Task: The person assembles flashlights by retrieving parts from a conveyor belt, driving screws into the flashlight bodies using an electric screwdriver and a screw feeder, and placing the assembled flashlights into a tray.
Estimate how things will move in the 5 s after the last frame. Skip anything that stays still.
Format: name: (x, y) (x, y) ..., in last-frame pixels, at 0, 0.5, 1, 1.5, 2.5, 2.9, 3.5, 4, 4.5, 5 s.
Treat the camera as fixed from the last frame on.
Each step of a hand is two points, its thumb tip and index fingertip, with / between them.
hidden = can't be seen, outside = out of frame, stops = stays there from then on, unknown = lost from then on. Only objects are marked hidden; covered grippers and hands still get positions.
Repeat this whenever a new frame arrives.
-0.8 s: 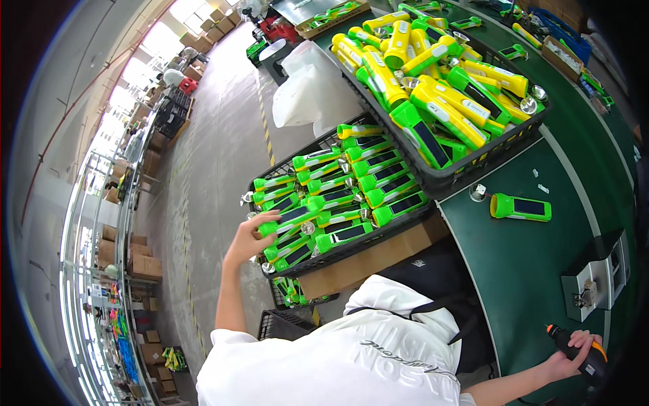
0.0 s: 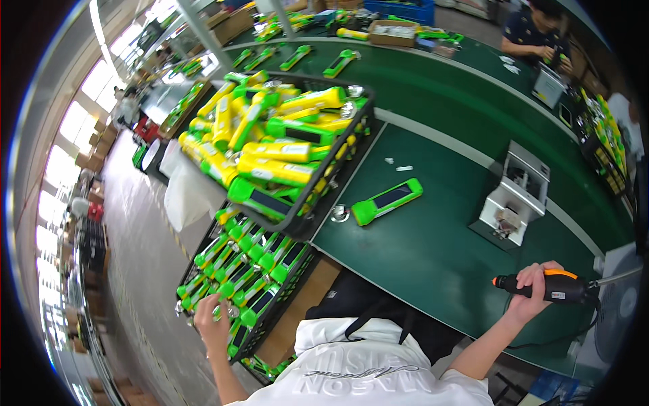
green and yellow flashlight: (387, 201) (389, 200) (447, 235) stops
black and orange electric screwdriver: (544, 286) (555, 307) (569, 279) (564, 254) (559, 191) (554, 225) (544, 236) (532, 246) (530, 252) (565, 252)
left hand: (223, 304)/(218, 296) (410, 207)/(416, 184) (460, 256)/(472, 243) (464, 260)/(471, 248) (467, 260)/(473, 248) (468, 260)/(478, 244) (467, 260)/(477, 242) (465, 261)/(471, 242) (463, 261)/(469, 244) (464, 262)/(477, 248)
right hand: (538, 272)/(546, 264) (547, 292)/(556, 288) (561, 264)/(570, 259) (565, 248)/(572, 240) (539, 181)/(546, 174) (535, 215)/(544, 205) (524, 227)/(533, 217) (506, 232)/(517, 229) (504, 235)/(518, 230) (562, 237)/(572, 232)

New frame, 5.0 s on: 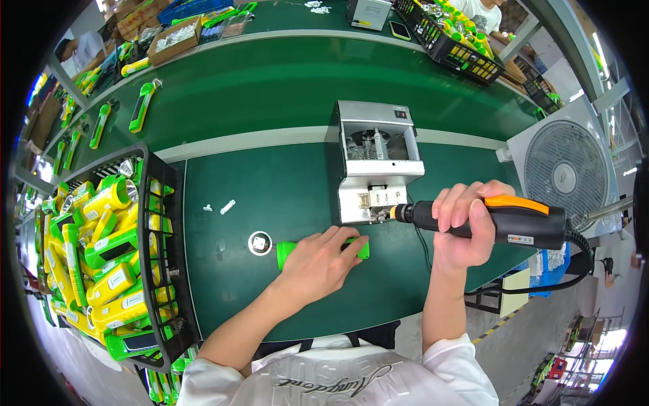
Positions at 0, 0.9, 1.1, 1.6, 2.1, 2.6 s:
black and orange electric screwdriver: (487, 220) (445, 152) (461, 191) (449, 229) (434, 242) (432, 248)
right hand: (475, 204)/(486, 188) (399, 159)/(410, 148) (416, 192)/(427, 179) (406, 233)/(418, 217) (384, 241)/(400, 230) (388, 249)/(404, 236)

